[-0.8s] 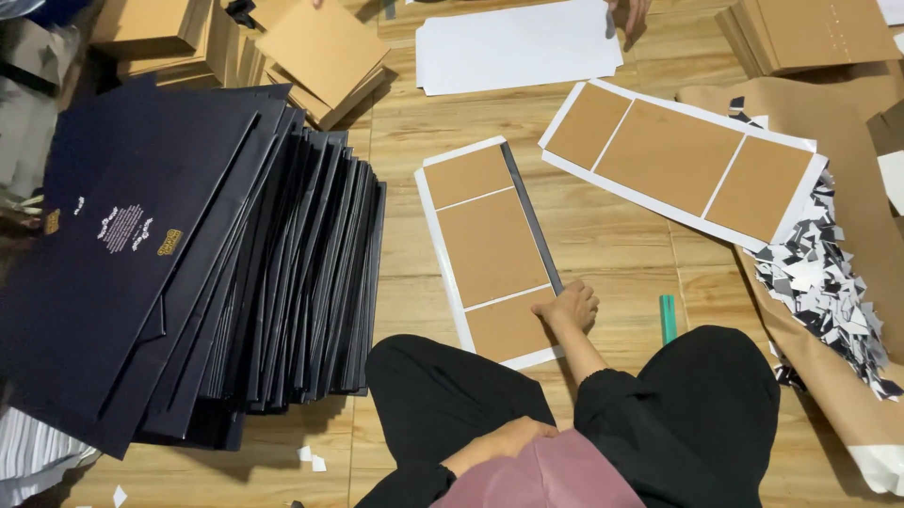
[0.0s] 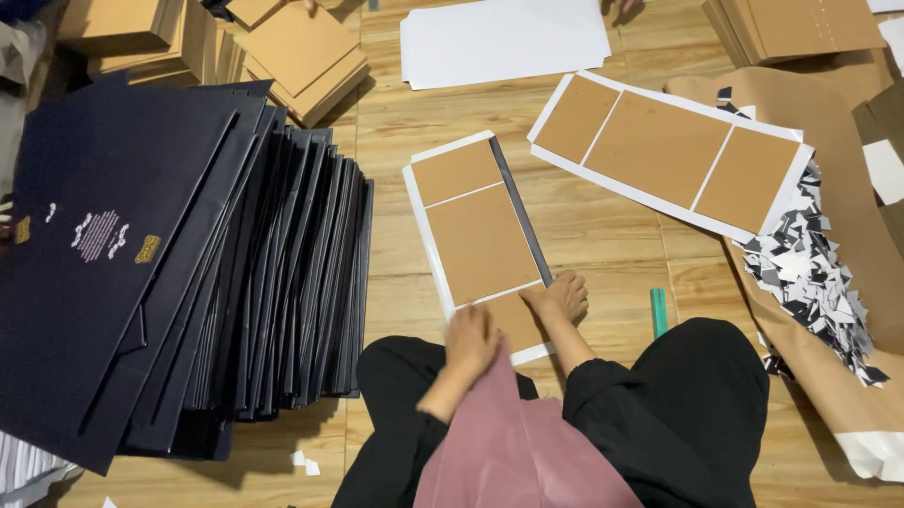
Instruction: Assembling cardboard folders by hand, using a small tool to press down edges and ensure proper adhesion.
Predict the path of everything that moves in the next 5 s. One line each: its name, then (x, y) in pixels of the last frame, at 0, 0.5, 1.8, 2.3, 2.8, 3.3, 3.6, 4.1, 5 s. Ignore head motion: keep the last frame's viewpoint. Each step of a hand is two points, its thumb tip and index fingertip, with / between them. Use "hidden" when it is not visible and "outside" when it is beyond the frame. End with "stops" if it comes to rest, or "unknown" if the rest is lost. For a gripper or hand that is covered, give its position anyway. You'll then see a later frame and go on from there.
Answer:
three-panel cardboard folder with black folded edge: (479, 248) (483, 241) (563, 169) (488, 248) (485, 249) (484, 239) stops
small green pressing tool: (658, 310) (658, 310) (658, 310) (658, 310) (658, 310) (658, 310) (658, 310) (658, 310) (548, 266)
left hand: (498, 329)/(486, 310) (483, 320)/(479, 310) (504, 152)/(511, 112) (458, 276)/(428, 241) (468, 318)/(463, 280) (527, 255)/(553, 239) (507, 275)/(538, 240) (502, 285)/(535, 229) (520, 262)/(532, 235)
right hand: (522, 294)/(563, 279) (536, 283)/(562, 270) (683, 287)/(733, 269) (582, 284)/(578, 293) (559, 311)/(575, 290) (561, 305)/(566, 268) (563, 303)/(555, 262) (563, 303)/(551, 267) (554, 276)/(551, 268)

